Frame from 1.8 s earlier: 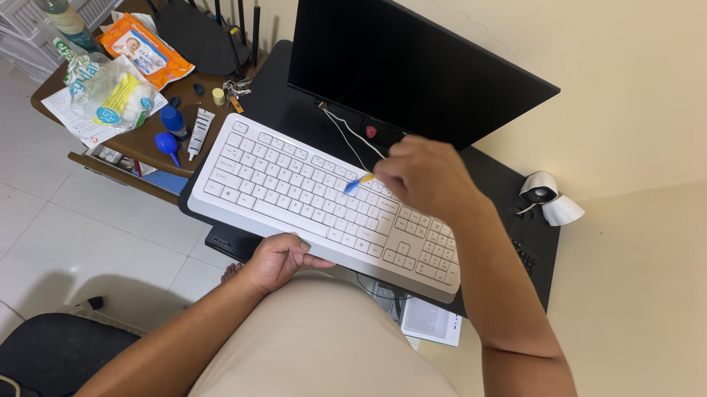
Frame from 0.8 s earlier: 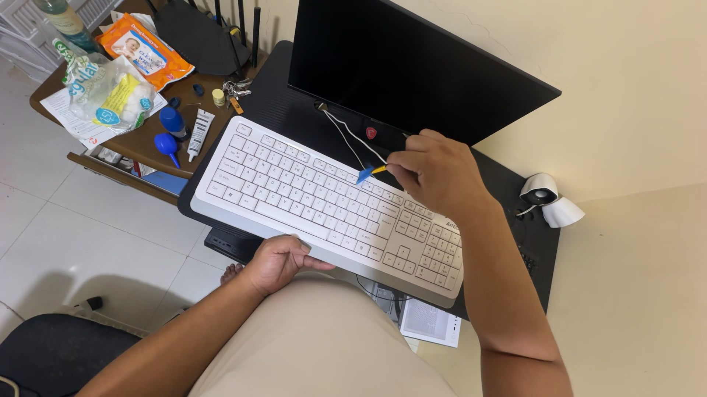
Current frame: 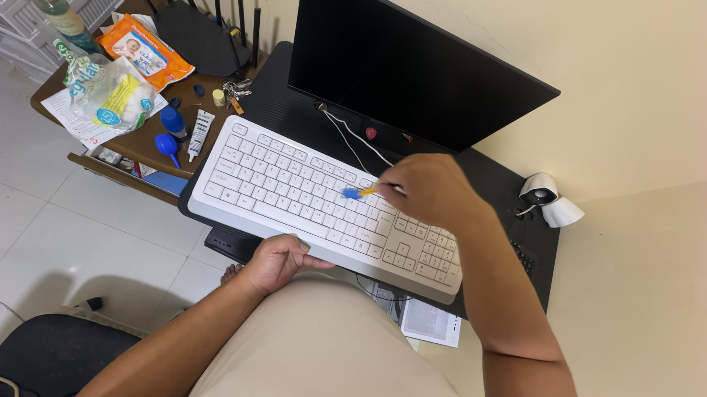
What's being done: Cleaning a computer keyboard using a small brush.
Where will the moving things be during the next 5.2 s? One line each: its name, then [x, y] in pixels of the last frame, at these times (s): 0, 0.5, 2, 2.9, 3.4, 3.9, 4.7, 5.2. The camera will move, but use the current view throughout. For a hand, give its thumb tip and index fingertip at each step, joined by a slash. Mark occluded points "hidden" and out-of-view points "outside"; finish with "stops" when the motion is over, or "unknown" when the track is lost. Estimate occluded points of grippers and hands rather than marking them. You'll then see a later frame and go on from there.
white computer keyboard: [329, 210] [327, 208] [329, 210] [327, 207] [320, 204] [314, 201] [307, 195] [302, 194]
small brush with blue bristles: [370, 191] [374, 195] [380, 173] [384, 176] [376, 179] [368, 185] [380, 174] [373, 177]
left hand: [301, 245]/[326, 236] [300, 243]/[324, 235] [299, 245]/[322, 242] [297, 244]/[321, 234] [293, 242]/[317, 227] [288, 240]/[313, 223] [288, 244]/[295, 250] [280, 241]/[303, 240]
right hand: [377, 189]/[383, 189] [382, 193]/[385, 193] [398, 169]/[397, 171] [397, 175]/[402, 176] [391, 177]/[396, 180] [382, 184]/[386, 186] [389, 178]/[394, 182] [380, 185]/[392, 196]

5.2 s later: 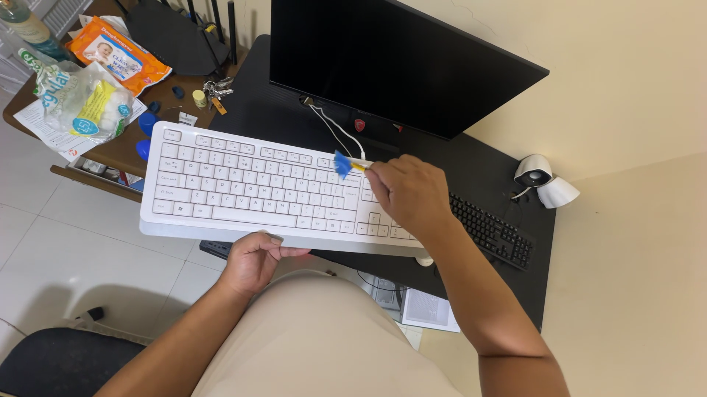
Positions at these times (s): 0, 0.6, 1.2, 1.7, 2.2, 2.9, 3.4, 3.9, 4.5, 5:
small brush with blue bristles: [360, 169] [373, 171] [351, 167] [351, 172] [368, 183] [385, 166] [372, 186] [342, 182] [360, 192] [365, 188]
left hand: [271, 240]/[295, 236] [268, 236]/[294, 220] [272, 231]/[293, 211] [266, 227]/[291, 206] [261, 228]/[285, 205] [264, 231]/[288, 210] [264, 230]/[287, 207] [265, 229]/[286, 202] [257, 228]/[280, 204] [253, 223]/[272, 193]
right hand: [367, 177]/[381, 187] [391, 175]/[393, 174] [367, 169]/[371, 169] [366, 176]/[372, 177] [378, 183]/[386, 181] [396, 172]/[402, 171] [381, 184]/[390, 185] [352, 185]/[359, 186] [371, 195]/[373, 188] [378, 190]/[379, 185]

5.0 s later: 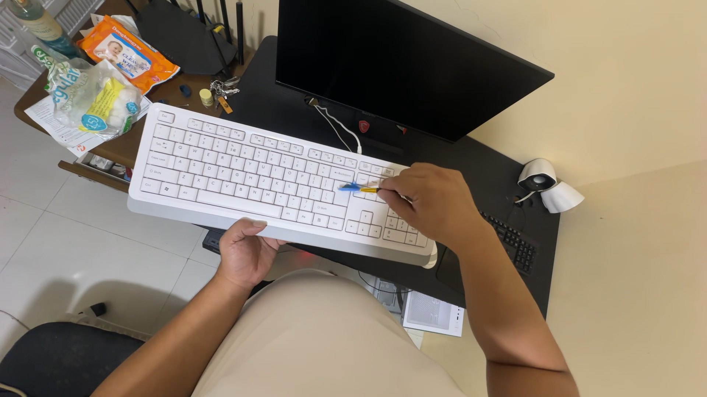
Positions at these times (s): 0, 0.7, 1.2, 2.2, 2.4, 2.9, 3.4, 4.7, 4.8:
small brush with blue bristles: [370, 190] [392, 173] [391, 171] [397, 172] [375, 177] [373, 184] [379, 187] stops
left hand: [259, 223]/[278, 195] [252, 224]/[268, 194] [258, 232]/[270, 202] [258, 234]/[259, 238] [260, 235]/[264, 237] [259, 235]/[261, 239] [253, 231]/[265, 217] [251, 233]/[263, 200] [251, 235]/[263, 206]
right hand: [383, 193]/[384, 187] [398, 178]/[401, 179] [402, 177]/[404, 175] [405, 176]/[411, 176] [386, 180]/[391, 174] [387, 182]/[392, 182] [389, 192]/[393, 188] [400, 191]/[402, 189] [393, 194]/[396, 192]

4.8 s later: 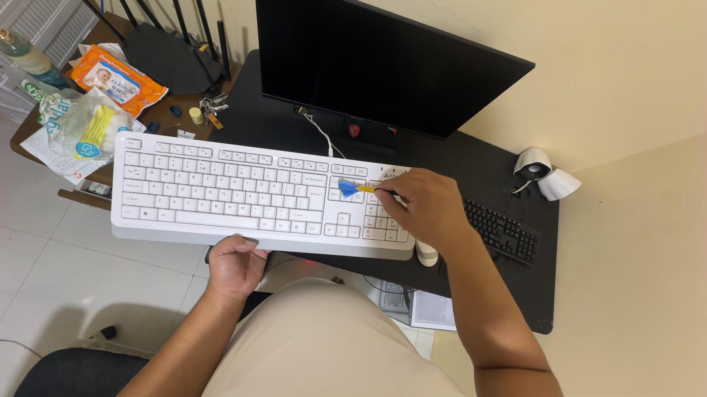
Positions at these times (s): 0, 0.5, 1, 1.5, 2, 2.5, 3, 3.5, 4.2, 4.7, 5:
white computer keyboard: [266, 195] [254, 177] [232, 165] [224, 166] [234, 173] [232, 176] [229, 176] [232, 179] stops
small brush with blue bristles: [369, 190] [409, 156] [393, 160] [377, 185] [371, 190] [369, 195] [376, 194] [382, 192] [389, 195] [386, 200] [402, 181]
left hand: [247, 243]/[257, 214] [240, 224]/[246, 191] [278, 227]/[285, 201] [279, 233]/[284, 207] [279, 234]/[285, 208] [275, 236]/[282, 209] [275, 237]/[281, 208] [271, 238]/[280, 210] [269, 241]/[278, 215] stops
right hand: [379, 192]/[382, 189] [419, 169]/[407, 175] [405, 171]/[396, 177] [386, 191]/[394, 189] [387, 191]/[390, 190] [378, 202]/[385, 199] [385, 201]/[392, 202] [390, 201]/[398, 201] [405, 197]/[409, 196] [400, 206]/[404, 204] [405, 189]/[413, 193]

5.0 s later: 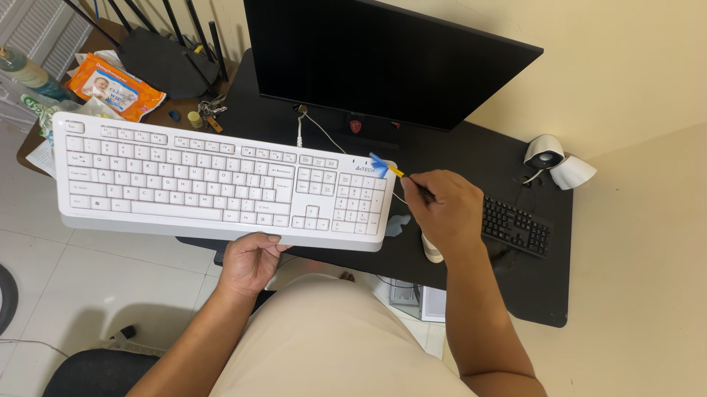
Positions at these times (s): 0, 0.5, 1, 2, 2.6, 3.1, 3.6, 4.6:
white computer keyboard: [228, 182] [226, 182] [230, 184] [232, 184] [235, 184] [237, 183] [236, 181] [312, 178]
small brush with blue bristles: [399, 173] [406, 168] [407, 174] [409, 179] [403, 193] [401, 194] [392, 191] [497, 167]
left hand: [272, 238]/[279, 213] [270, 238]/[280, 215] [269, 237]/[278, 211] [274, 238]/[281, 214] [275, 237]/[282, 214] [276, 237]/[283, 214] [276, 234]/[282, 214] [259, 220]/[275, 197]
right hand: [402, 181]/[411, 185] [416, 176]/[424, 176] [417, 181]/[427, 181] [414, 196]/[416, 192] [421, 192]/[423, 188] [418, 192]/[423, 190] [415, 188]/[417, 186] [456, 179]/[472, 195]

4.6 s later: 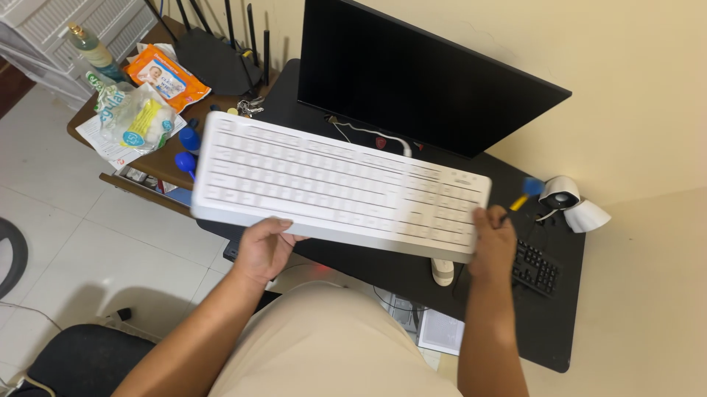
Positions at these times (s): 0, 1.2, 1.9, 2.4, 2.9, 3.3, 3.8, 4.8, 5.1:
white computer keyboard: [340, 187] [364, 202] [363, 204] [365, 205] [364, 204] [362, 203] [362, 202] [364, 205] [358, 195]
small brush with blue bristles: [518, 204] [289, 146] [275, 183] [279, 182] [282, 172] [289, 187] [283, 181] [300, 183] [295, 174]
left hand: [284, 220]/[302, 200] [309, 237]/[326, 223] [307, 235]/[321, 212] [305, 235]/[321, 213] [305, 235]/[322, 213] [304, 234]/[318, 211] [303, 233]/[319, 215] [302, 233]/[319, 213] [297, 224]/[316, 201]
right hand: [476, 210]/[491, 226] [308, 168]/[302, 147] [288, 190]/[289, 186] [289, 188]/[293, 185] [295, 182]/[293, 176] [300, 192]/[301, 189] [298, 188]/[298, 183] [316, 192]/[317, 189] [309, 178]/[311, 175]

